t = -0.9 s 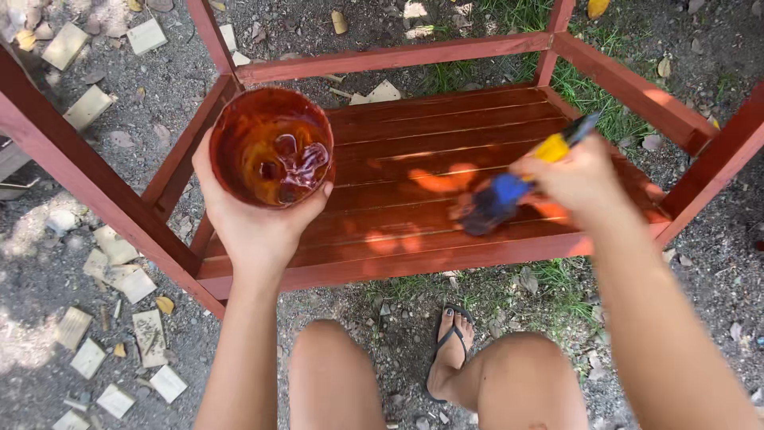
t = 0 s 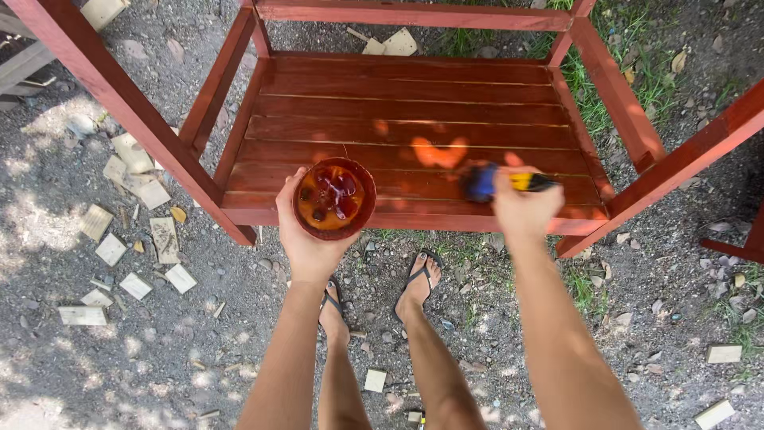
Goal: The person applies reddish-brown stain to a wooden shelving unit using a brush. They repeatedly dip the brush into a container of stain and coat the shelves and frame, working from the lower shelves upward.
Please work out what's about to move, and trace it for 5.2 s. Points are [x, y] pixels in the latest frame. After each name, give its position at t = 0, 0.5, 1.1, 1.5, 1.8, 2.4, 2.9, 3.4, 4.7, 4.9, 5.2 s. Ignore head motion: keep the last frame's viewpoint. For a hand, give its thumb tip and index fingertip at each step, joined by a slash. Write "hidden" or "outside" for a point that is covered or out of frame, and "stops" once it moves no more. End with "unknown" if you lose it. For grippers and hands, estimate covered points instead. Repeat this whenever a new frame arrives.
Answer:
round container of reddish-brown stain: [334, 198] [360, 197] [357, 197] [362, 196] [342, 197] [279, 220] [266, 217] [266, 206] [302, 201] [290, 209] [257, 234]
blue and yellow paintbrush: [507, 182] [559, 197] [501, 216] [366, 205] [433, 200] [412, 145] [302, 104] [299, 121] [572, 145] [396, 142] [278, 112]
left hand: [363, 220]/[298, 176] [387, 224]/[327, 171] [377, 218]/[324, 161] [368, 208]/[333, 163] [367, 224]/[309, 168] [309, 242]/[236, 188] [296, 233]/[217, 188] [304, 218]/[218, 185] [336, 215]/[262, 177] [324, 221]/[248, 189] [296, 245]/[208, 222]
right hand: [500, 170]/[505, 172] [556, 187]/[560, 179] [500, 211]/[505, 207] [349, 199]/[359, 194] [419, 185]/[429, 183] [427, 133]/[427, 138] [296, 90]/[302, 95] [300, 106]/[305, 110] [561, 133]/[584, 147] [388, 138]/[395, 140] [266, 100]/[273, 107]

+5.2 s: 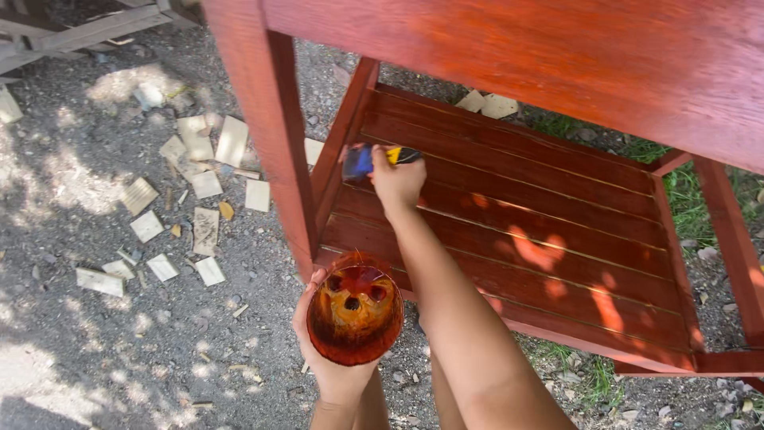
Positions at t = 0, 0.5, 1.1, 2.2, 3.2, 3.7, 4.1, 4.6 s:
round container of reddish-brown stain: [355, 313] [343, 321] [343, 317] [341, 318] [361, 305] [379, 269] [369, 242] [372, 239]
blue and yellow paintbrush: [380, 159] [379, 215] [378, 207] [465, 253] [480, 219] [476, 173] [386, 148] [371, 124]
left hand: [390, 332]/[309, 289] [378, 335]/[298, 296] [376, 330]/[295, 293] [379, 337]/[299, 294] [396, 320]/[318, 280] [415, 289]/[339, 242] [404, 260]/[326, 223] [406, 257]/[330, 222]
right hand: [373, 145]/[376, 151] [388, 193]/[390, 196] [376, 196]/[377, 201] [465, 240]/[475, 242] [480, 201]/[480, 206] [476, 152]/[490, 161] [386, 134]/[387, 138] [360, 104]/[364, 108]

